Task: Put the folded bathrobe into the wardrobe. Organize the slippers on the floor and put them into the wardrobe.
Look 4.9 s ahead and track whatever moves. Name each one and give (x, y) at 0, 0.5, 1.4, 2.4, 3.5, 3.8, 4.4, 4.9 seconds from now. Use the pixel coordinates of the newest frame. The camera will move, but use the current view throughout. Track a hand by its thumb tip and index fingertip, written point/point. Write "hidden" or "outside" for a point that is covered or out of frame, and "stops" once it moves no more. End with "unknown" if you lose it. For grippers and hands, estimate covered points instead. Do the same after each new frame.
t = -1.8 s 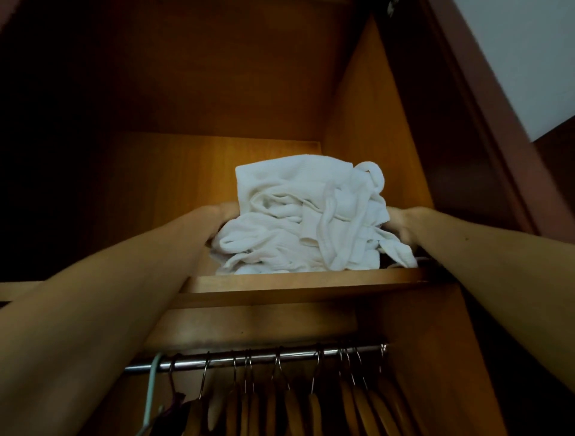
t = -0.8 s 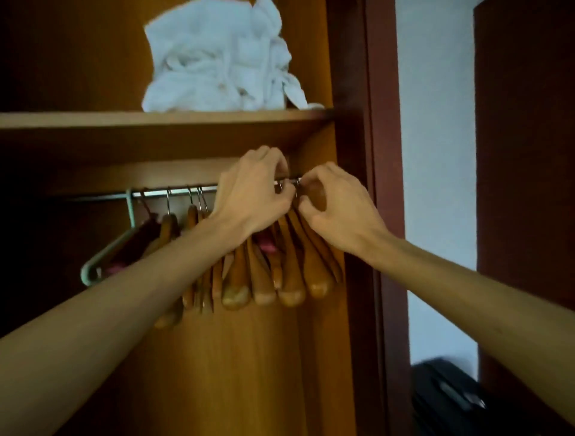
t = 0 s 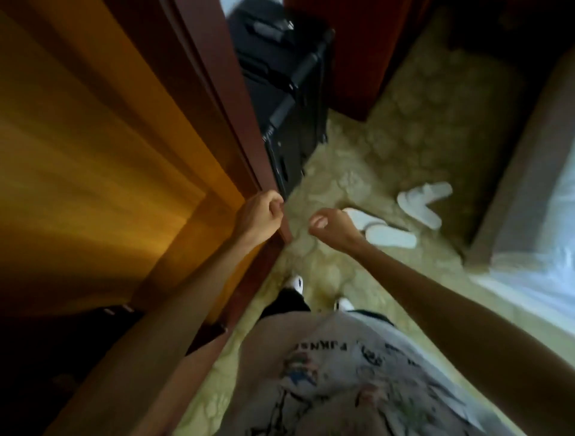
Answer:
left hand: (276, 209)/(281, 204) (330, 280)/(329, 287) (545, 385)/(539, 396) outside (570, 293)/(572, 294) (480, 262)/(490, 264) (394, 240)/(387, 244) (385, 233)/(375, 242)
right hand: (312, 230)/(310, 226) (370, 348)/(364, 353) outside outside outside (504, 254)/(496, 254) (395, 226)/(396, 225) (377, 224)/(382, 225)

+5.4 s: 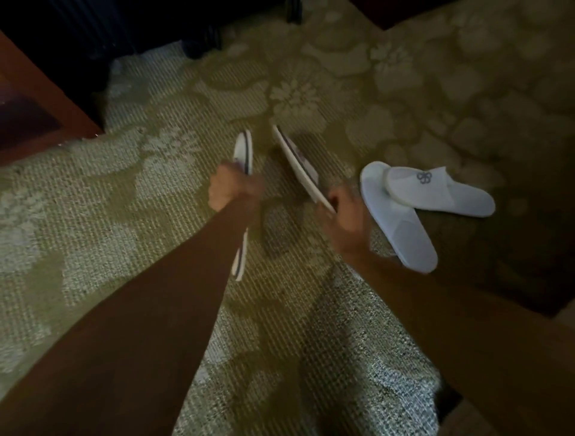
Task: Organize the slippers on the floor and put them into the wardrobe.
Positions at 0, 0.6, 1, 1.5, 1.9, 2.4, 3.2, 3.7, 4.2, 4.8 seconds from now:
white slipper with dark trim: (243, 203) (277, 241) (257, 247) (266, 254) (266, 254) (266, 254) (266, 254) (268, 291) outside hidden
white slipper with dark trim: (304, 169) (307, 210) (314, 219) (320, 230) (320, 230) (320, 230) (320, 230) (328, 204) hidden hidden
all-white slipper with flower logo: (398, 218) (398, 218) (398, 218) (398, 218) (398, 219) (350, 212) (269, 200) (255, 238) (216, 199) hidden
all-white slipper with flower logo: (439, 191) (439, 191) (439, 191) (439, 191) (430, 187) (424, 193) (347, 215) (309, 231) (343, 168) hidden
left hand: (252, 175)/(237, 174) (289, 236)/(235, 222) (271, 237)/(233, 238) (326, 215)/(298, 194) (408, 243)/(386, 244) unknown
right hand: (318, 204)/(327, 204) (292, 252)/(325, 225) (295, 258)/(345, 225) (353, 211)/(380, 202) (446, 184)/(470, 175) (412, 221)/(437, 183) (317, 220)/(355, 201) (286, 238)/(332, 231) (317, 171)/(350, 195) unknown

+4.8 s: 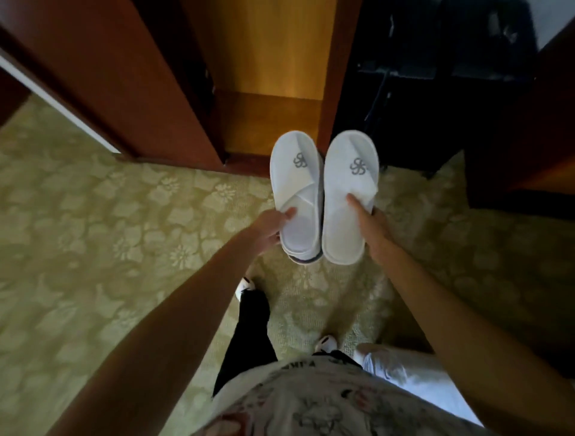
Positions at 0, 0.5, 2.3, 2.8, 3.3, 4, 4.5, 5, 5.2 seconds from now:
white slipper with dark trim: (304, 255) (173, 151) (281, 126) (283, 108) stops
all-white slipper with flower logo: (296, 193) (191, 116) (288, 114) (289, 115) (255, 113) (252, 110) stops
all-white slipper with flower logo: (349, 198) (246, 123) (304, 118) (303, 121) (274, 112) (272, 118) stops
left hand: (297, 211)/(294, 215) (210, 143)/(218, 149) (288, 117)/(281, 117) (287, 117)/(282, 118) (255, 115)/(250, 116) (253, 113)/(249, 104) (242, 76)/(242, 72) (220, 23)/(221, 15) outside
right hand: (349, 194)/(354, 199) (242, 120)/(261, 137) (303, 118)/(316, 119) (304, 118)/(312, 124) (276, 110)/(280, 117) (274, 105)/(280, 109) (261, 77)/(272, 84) (233, 20)/(244, 30) outside

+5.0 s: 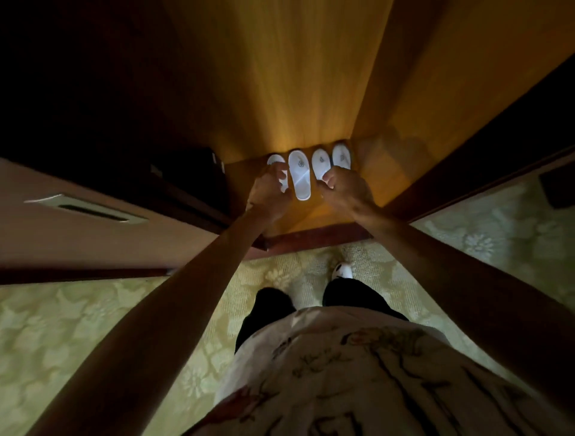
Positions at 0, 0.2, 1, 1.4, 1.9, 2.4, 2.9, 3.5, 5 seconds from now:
front red-brown sliding wardrobe door: (90, 225) (90, 225) outside outside outside (111, 82) (127, 85) (349, 80) (349, 80)
left hand: (295, 188)/(288, 171) (253, 179)/(251, 155) (47, 208)/(74, 172) (44, 199)/(71, 183) (110, 194)/(138, 175) (200, 186)/(231, 164) outside outside outside
right hand: (315, 181)/(324, 178) (273, 179)/(284, 174) (75, 217)/(145, 214) (81, 218)/(134, 207) (135, 210)/(185, 211) (219, 193)/(252, 197) (2, 249)/(29, 248) outside outside

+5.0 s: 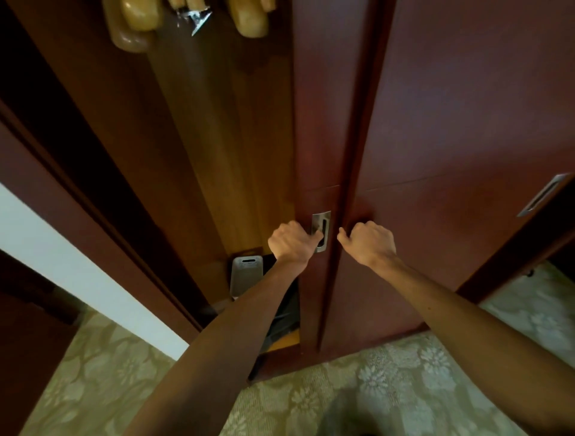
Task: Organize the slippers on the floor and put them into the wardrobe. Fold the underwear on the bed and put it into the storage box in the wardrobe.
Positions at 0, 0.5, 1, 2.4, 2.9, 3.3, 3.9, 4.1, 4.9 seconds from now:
rear red-brown sliding wardrobe door: (323, 180) (359, 175) (373, 169) (360, 215) hidden hidden hidden hidden hidden
left hand: (323, 230)/(301, 244) (363, 225)/(340, 235) (389, 218)/(367, 230) (428, 373)/(421, 377) outside outside outside unknown
right hand: (341, 226)/(357, 249) (378, 219)/(395, 237) (409, 213)/(428, 236) (459, 395)/(456, 407) outside outside unknown

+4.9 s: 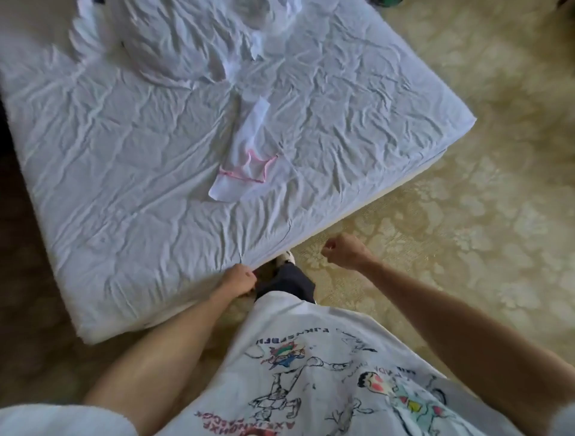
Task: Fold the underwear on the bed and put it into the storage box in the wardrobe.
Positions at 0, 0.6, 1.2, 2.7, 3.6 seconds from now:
white mesh garment with pink trim: (250, 157) (250, 157) (250, 157) outside (286, 134)
left hand: (248, 279)/(251, 288) (258, 180)/(261, 189) (242, 201)/(240, 191) outside (260, 166)/(261, 171)
right hand: (325, 250)/(326, 255) (336, 148)/(337, 155) (291, 163)/(290, 161) outside (337, 126)/(332, 132)

